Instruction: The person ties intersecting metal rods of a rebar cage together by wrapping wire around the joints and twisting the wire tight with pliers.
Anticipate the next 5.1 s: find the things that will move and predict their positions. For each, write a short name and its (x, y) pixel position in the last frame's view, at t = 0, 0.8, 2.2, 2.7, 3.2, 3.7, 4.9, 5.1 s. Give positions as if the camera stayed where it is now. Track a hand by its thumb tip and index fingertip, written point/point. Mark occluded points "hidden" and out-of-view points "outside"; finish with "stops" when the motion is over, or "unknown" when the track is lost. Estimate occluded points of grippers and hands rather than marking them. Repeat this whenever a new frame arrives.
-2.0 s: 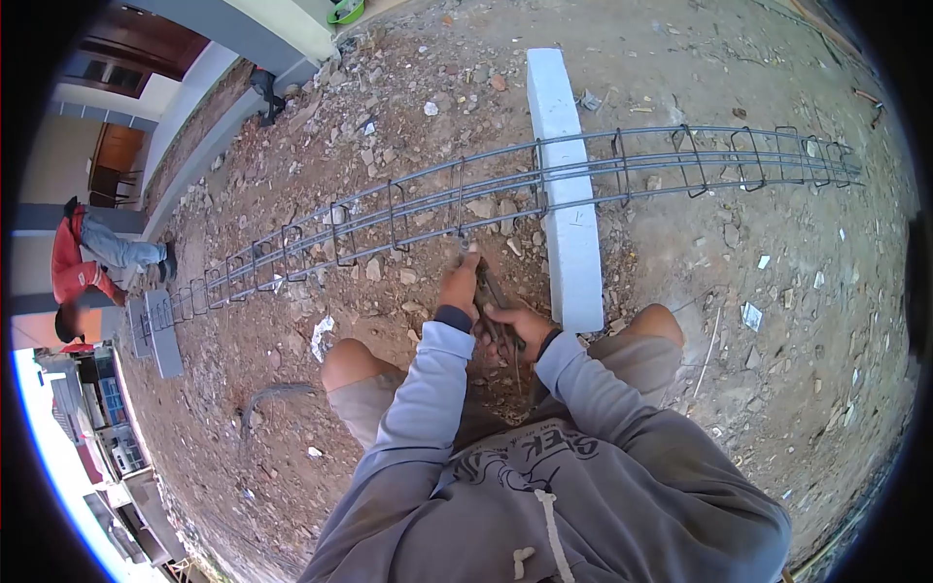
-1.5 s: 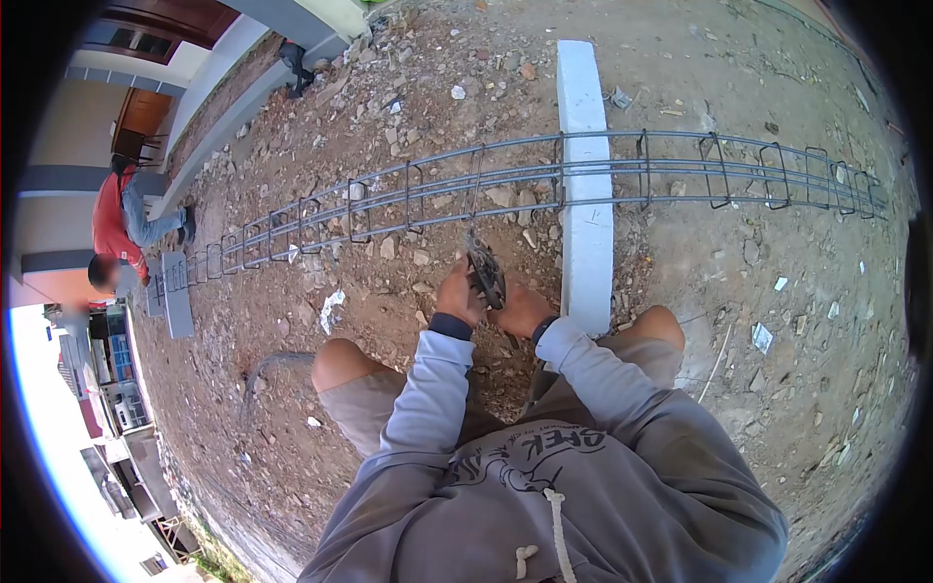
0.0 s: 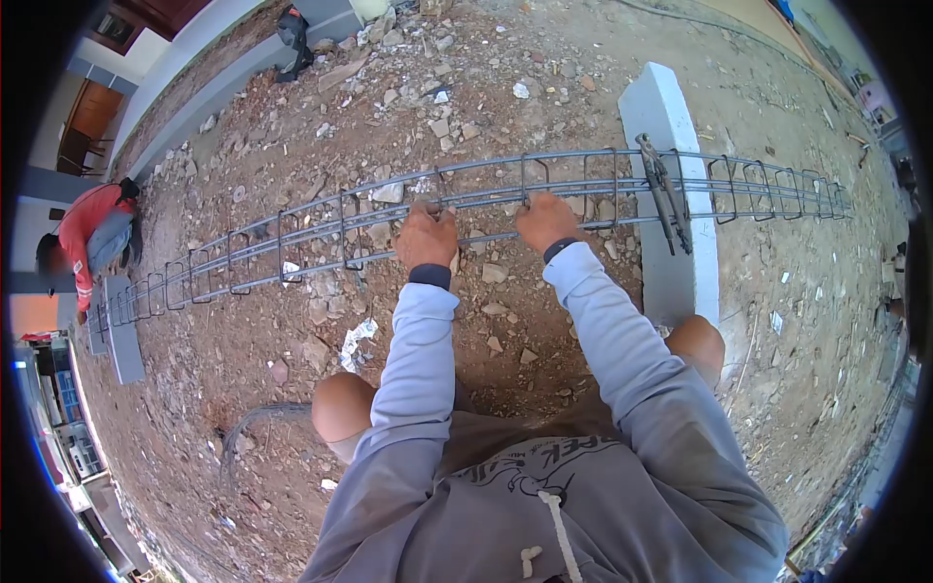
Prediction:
left hand: (448, 213)/(434, 212) (387, 228)/(376, 232) (492, 237)/(482, 223) (490, 237)/(491, 224) (494, 237)/(494, 227) (487, 239)/(491, 233) (485, 249)/(477, 235) (484, 248)/(478, 235)
right hand: (523, 212)/(533, 213) (493, 220)/(501, 217) (508, 250)/(505, 245) (503, 240)/(495, 232) (491, 252)/(496, 242) (498, 250)/(500, 244) (493, 244)/(504, 252) (494, 238)/(501, 249)

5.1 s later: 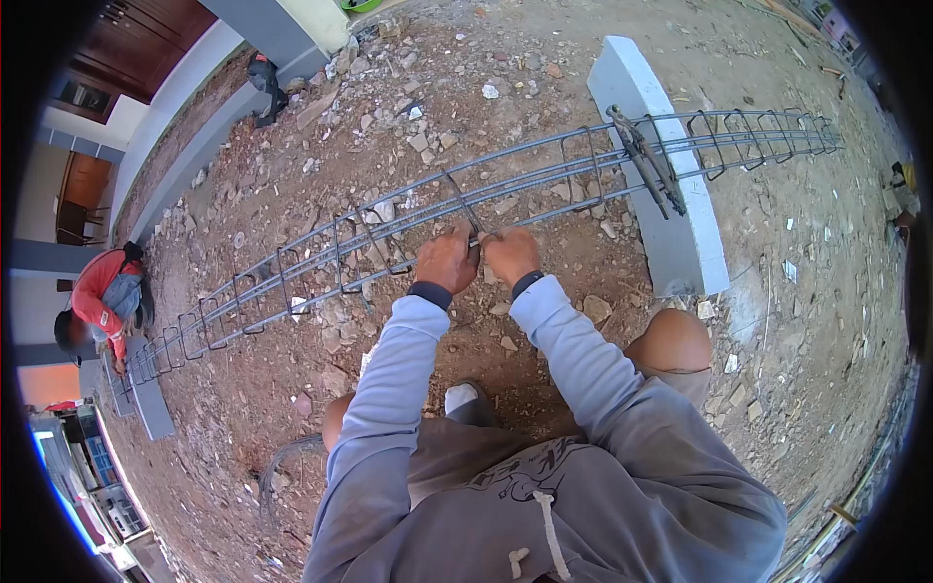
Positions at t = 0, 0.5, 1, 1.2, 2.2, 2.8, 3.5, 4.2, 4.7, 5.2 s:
dark metal pliers: (644, 160) (644, 160) (644, 160) (644, 160) (644, 160) (644, 160) (644, 160) (632, 141) (547, 263) (540, 253)
thin piece of tie wire: (481, 239) (478, 239) (480, 241) (478, 243) (486, 268) (477, 244) (488, 251) (490, 250) (495, 246) (498, 243)
left hand: (475, 247)/(467, 236) (466, 242)/(457, 213) (468, 249)/(448, 221) (467, 249)/(452, 223) (464, 258)/(476, 244) (480, 233)/(473, 240) (467, 241)/(459, 240) (482, 247)/(496, 248) stops
right hand: (484, 236)/(494, 246) (482, 237)/(483, 251) (485, 236)/(485, 255) (484, 237)/(484, 258) (493, 272)/(490, 275) (480, 263)/(482, 257) (512, 253)/(515, 262) (630, 165)/(638, 167) (564, 291)/(553, 252) (564, 283)/(539, 227)

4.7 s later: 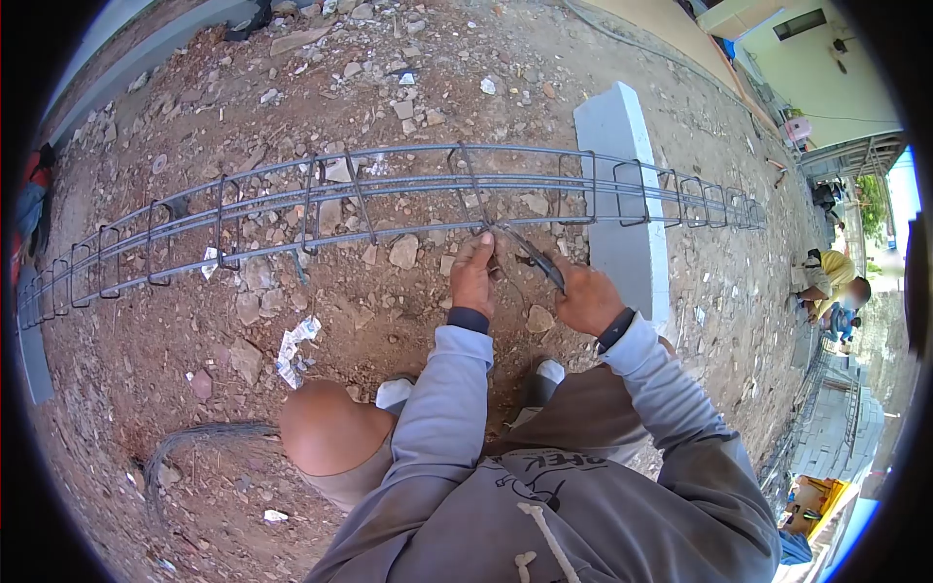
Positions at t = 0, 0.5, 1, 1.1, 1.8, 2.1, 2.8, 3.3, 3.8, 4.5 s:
dark metal pliers: (548, 267) (551, 255) (537, 280) (535, 282) (550, 282) (546, 303) (536, 282) (543, 273) (536, 302) (528, 289)
left hand: (486, 237)/(491, 239) (488, 242)/(490, 240) (477, 247)/(487, 245) (476, 244)/(497, 239) (527, 224)/(531, 242) (514, 243)/(537, 245) (523, 242)/(524, 258) (528, 240)/(540, 250) (511, 245)/(527, 256) (514, 236)/(527, 251)
right hand: (563, 296)/(557, 257) (567, 289)/(561, 231) (534, 301)/(545, 288) (529, 290)/(530, 306) (557, 320)/(576, 296) (556, 313)/(544, 339) (539, 318)/(543, 329) (559, 319)/(570, 275) (534, 329)/(532, 342) (530, 317)/(545, 305)

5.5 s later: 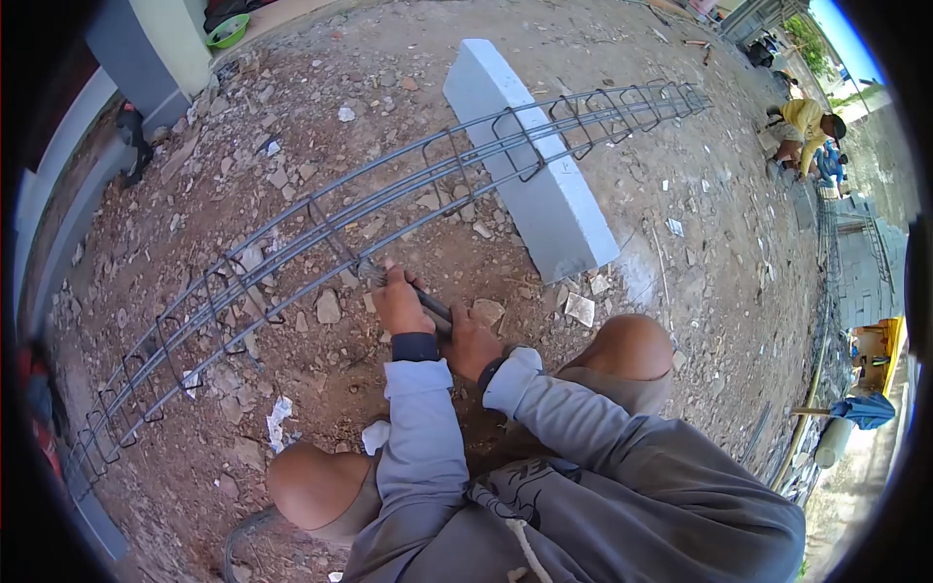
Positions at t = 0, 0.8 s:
dark metal pliers: (423, 302) (412, 322)
right hand: (443, 342)/(457, 315) (418, 347)/(424, 324)

